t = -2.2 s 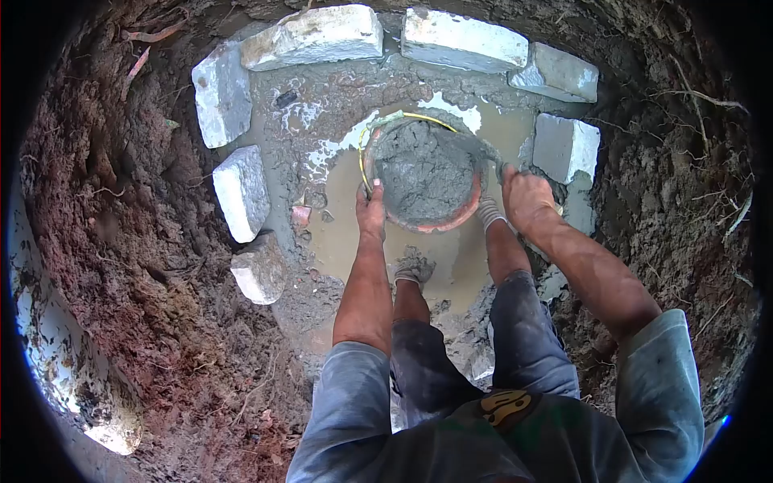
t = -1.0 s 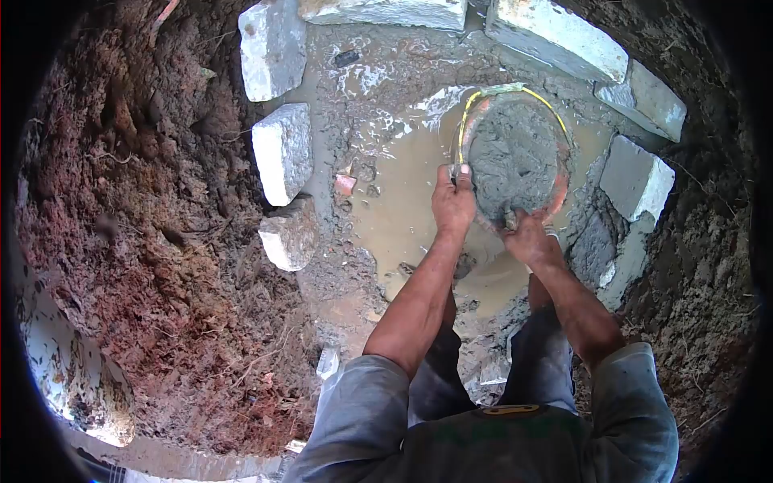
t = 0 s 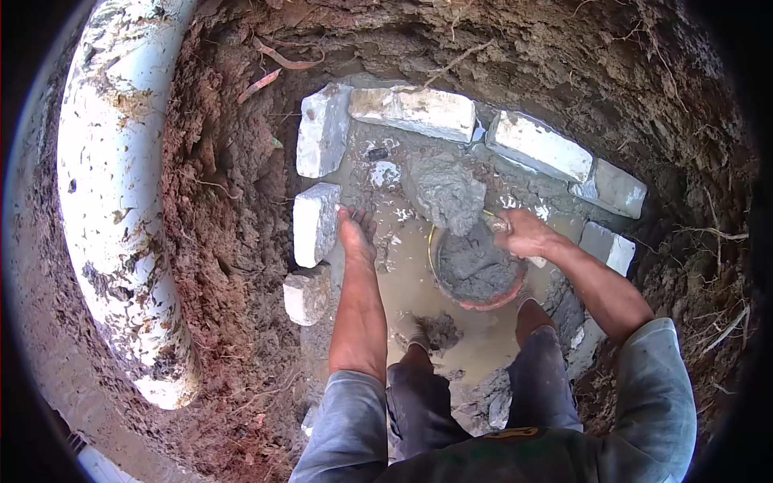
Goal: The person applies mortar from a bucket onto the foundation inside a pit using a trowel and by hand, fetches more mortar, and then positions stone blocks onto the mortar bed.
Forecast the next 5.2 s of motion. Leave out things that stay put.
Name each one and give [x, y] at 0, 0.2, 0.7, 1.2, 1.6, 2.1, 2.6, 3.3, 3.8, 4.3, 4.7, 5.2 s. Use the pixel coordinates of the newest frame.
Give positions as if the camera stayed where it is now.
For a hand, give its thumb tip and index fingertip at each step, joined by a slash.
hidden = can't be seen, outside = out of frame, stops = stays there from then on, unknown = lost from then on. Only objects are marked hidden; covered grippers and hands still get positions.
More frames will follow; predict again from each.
trowel with wooden handle: [473, 210] [409, 123] [367, 88] [359, 97] [367, 92] [380, 125] [363, 123] [374, 128] [373, 139] [380, 128] [507, 230] [518, 266]
left hand: [338, 205]/[352, 206] [339, 161]/[354, 159] [334, 123]/[347, 118] [345, 132]/[332, 128] [316, 126]/[299, 123] [318, 127]/[300, 123] [318, 126]/[302, 123] [320, 127]/[303, 124] [320, 127]/[303, 124] [324, 126]/[306, 121] [382, 166]/[366, 150] [446, 214]/[454, 212]
right hand: [500, 240]/[495, 222] [446, 149]/[447, 133] [401, 113]/[400, 101] [386, 107]/[382, 94] [391, 105]/[390, 93] [374, 156]/[386, 148] [363, 156]/[369, 147] [393, 165]/[398, 154] [399, 173]/[401, 166] [406, 158]/[408, 152] [537, 267]/[541, 253] [515, 300]/[518, 294]

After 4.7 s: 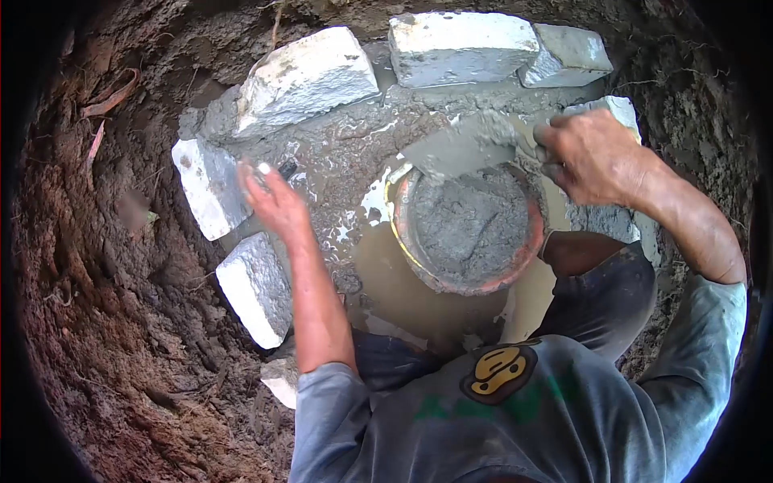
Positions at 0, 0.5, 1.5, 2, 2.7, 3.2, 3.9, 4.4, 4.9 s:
orange mortar bucket with yellow handle: [467, 223] [491, 223] [504, 212] [504, 212] [504, 212] [504, 212] [504, 212] [497, 230] [501, 209]
trowel with wooden handle: [489, 142] [526, 199] [514, 77] outside outside [445, 15] [518, 190] [479, 213] [492, 221]
left hand: [267, 164]/[245, 161] [395, 185]/[405, 179] [349, 111]/[369, 106] [364, 86]/[380, 86] [359, 84]/[381, 85] [354, 80]/[374, 72] [368, 124]/[369, 129] [409, 183]/[412, 174] [415, 169]/[422, 161]
right hand: [567, 166]/[558, 144] [548, 242]/[546, 233] [603, 96]/[587, 82] outside [540, 21]/[543, 7] [500, 79]/[504, 59] [563, 229]/[563, 211] [506, 237]/[508, 230] [532, 250]/[531, 235]

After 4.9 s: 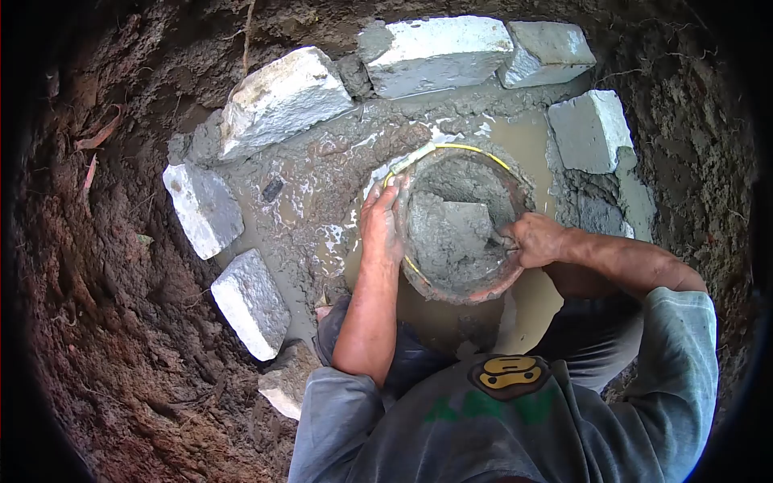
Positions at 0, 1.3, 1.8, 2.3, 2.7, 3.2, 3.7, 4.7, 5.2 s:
orange mortar bucket with yellow handle: [461, 225] [476, 233] [476, 233] [476, 233] [476, 233] [476, 233] [465, 237] [461, 222] [455, 235]
trowel with wooden handle: [473, 229] [404, 18] [392, 17] [373, 44] [359, 27] [497, 39] [514, 218] [473, 232] [540, 225]
left hand: [391, 183]/[398, 174] [332, 75]/[349, 56] [322, 56]/[344, 39] [318, 61]/[341, 52] [317, 72]/[337, 56] [316, 74]/[340, 78] [397, 229]/[390, 213] [388, 213]/[397, 194] [522, 189]/[521, 143]
right hand: [516, 257]/[515, 241] [473, 63]/[473, 46] [460, 63]/[462, 49] [410, 95]/[426, 87] [406, 67]/[423, 62] [543, 68]/[557, 65] [547, 253]/[545, 240] [493, 274]/[489, 261] [575, 265]/[563, 258]

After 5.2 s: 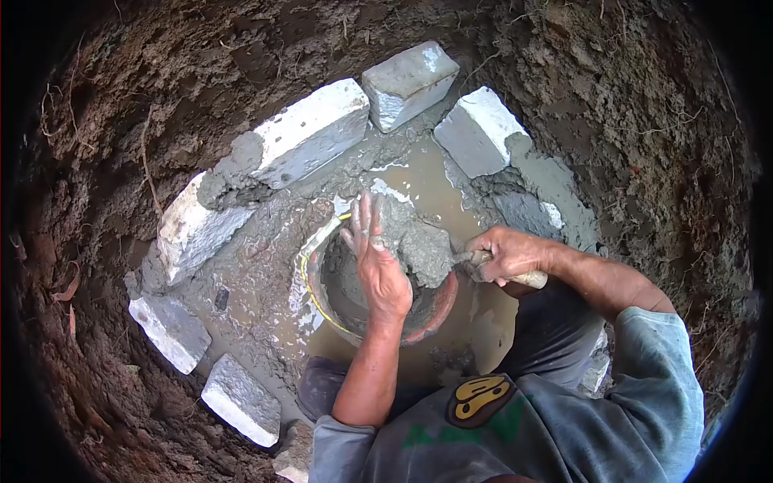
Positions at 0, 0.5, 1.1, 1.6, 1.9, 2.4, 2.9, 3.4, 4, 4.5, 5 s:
trowel with wooden handle: [440, 255] [448, 242] [465, 236] [458, 224] [441, 203] [431, 170] [436, 140] [399, 50] [427, 166] [475, 249] [512, 325]
left hand: [380, 246]/[379, 200] [368, 201]/[368, 195] [363, 176]/[360, 182] [369, 188]/[356, 198] [371, 188]/[358, 195] [372, 185]/[357, 185] [357, 181]/[340, 188] [374, 174]/[369, 178] [324, 300]/[323, 296] [295, 383]/[297, 374] unknown
right hand: [487, 275]/[474, 273] [507, 259]/[500, 233] [486, 253]/[482, 246] [462, 237]/[460, 232] [443, 214]/[444, 210] [431, 184]/[436, 177] [460, 179]/[463, 172] [417, 118]/[424, 95] [450, 229]/[451, 198] [642, 366]/[553, 413] unknown

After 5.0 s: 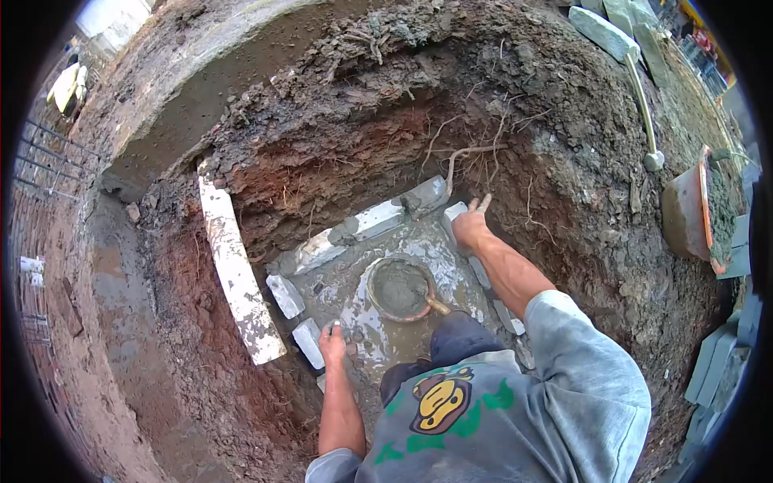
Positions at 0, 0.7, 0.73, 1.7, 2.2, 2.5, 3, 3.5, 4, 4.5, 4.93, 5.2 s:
trowel with wooden handle: [436, 304] [436, 304] [436, 304] [436, 304] [436, 304] [436, 304] [425, 296] [416, 275] [412, 290] [424, 276] [417, 301] [410, 298]
left hand: [336, 322]/[335, 319] [326, 319]/[327, 315] [325, 322]/[325, 317] [341, 344]/[342, 340] [351, 364]/[349, 361] [361, 340]/[359, 341] [373, 305]/[365, 300] [381, 296]/[378, 295] [386, 287]/[384, 286] [388, 288]/[386, 287] stops

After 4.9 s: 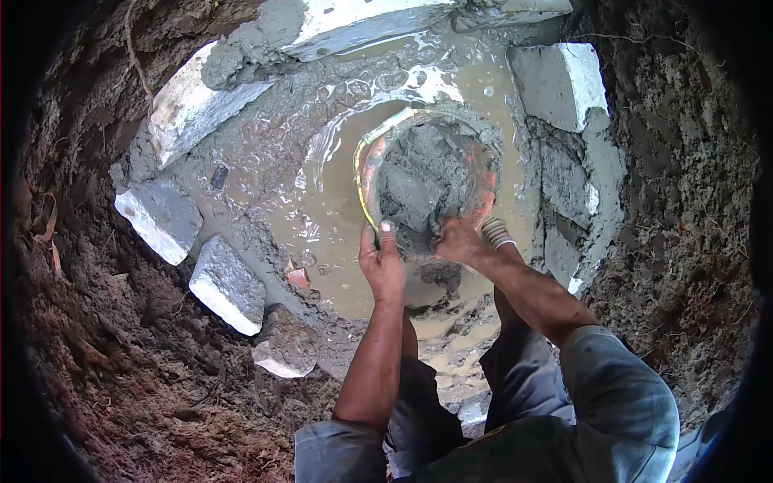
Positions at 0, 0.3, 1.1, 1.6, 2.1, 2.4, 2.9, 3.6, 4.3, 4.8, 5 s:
orange mortar bucket with yellow handle: [429, 184] [430, 181] [435, 168] stops
trowel with wooden handle: [440, 223] [427, 220] [579, 129] [650, 68] [657, 68] [666, 54] [676, 73] [666, 93] [639, 108] [631, 115] [629, 118]
grey stone block with white patch: [517, 10] [517, 10] [517, 10] [517, 10] [517, 10] [517, 10] [517, 10] [517, 10] outside stops
left hand: [386, 225]/[384, 216] [384, 221]/[383, 212] [472, 70]/[465, 75] [539, 3]/outside [548, 15]/outside [527, 18]/[531, 20] [525, 26]/[526, 29] [559, 22]/[537, 19] [580, 11]/outside [579, 24]/outside [578, 22]/outside
right hand: [436, 242]/[440, 232] [429, 240]/[432, 228] [600, 215]/[593, 196] [651, 134]/[645, 130] [663, 128]/[656, 129] [681, 94]/[670, 101] [690, 132]/[671, 124] [656, 177]/[662, 139] [642, 196]/[641, 165] [632, 199]/[630, 172] [630, 197]/[630, 172]

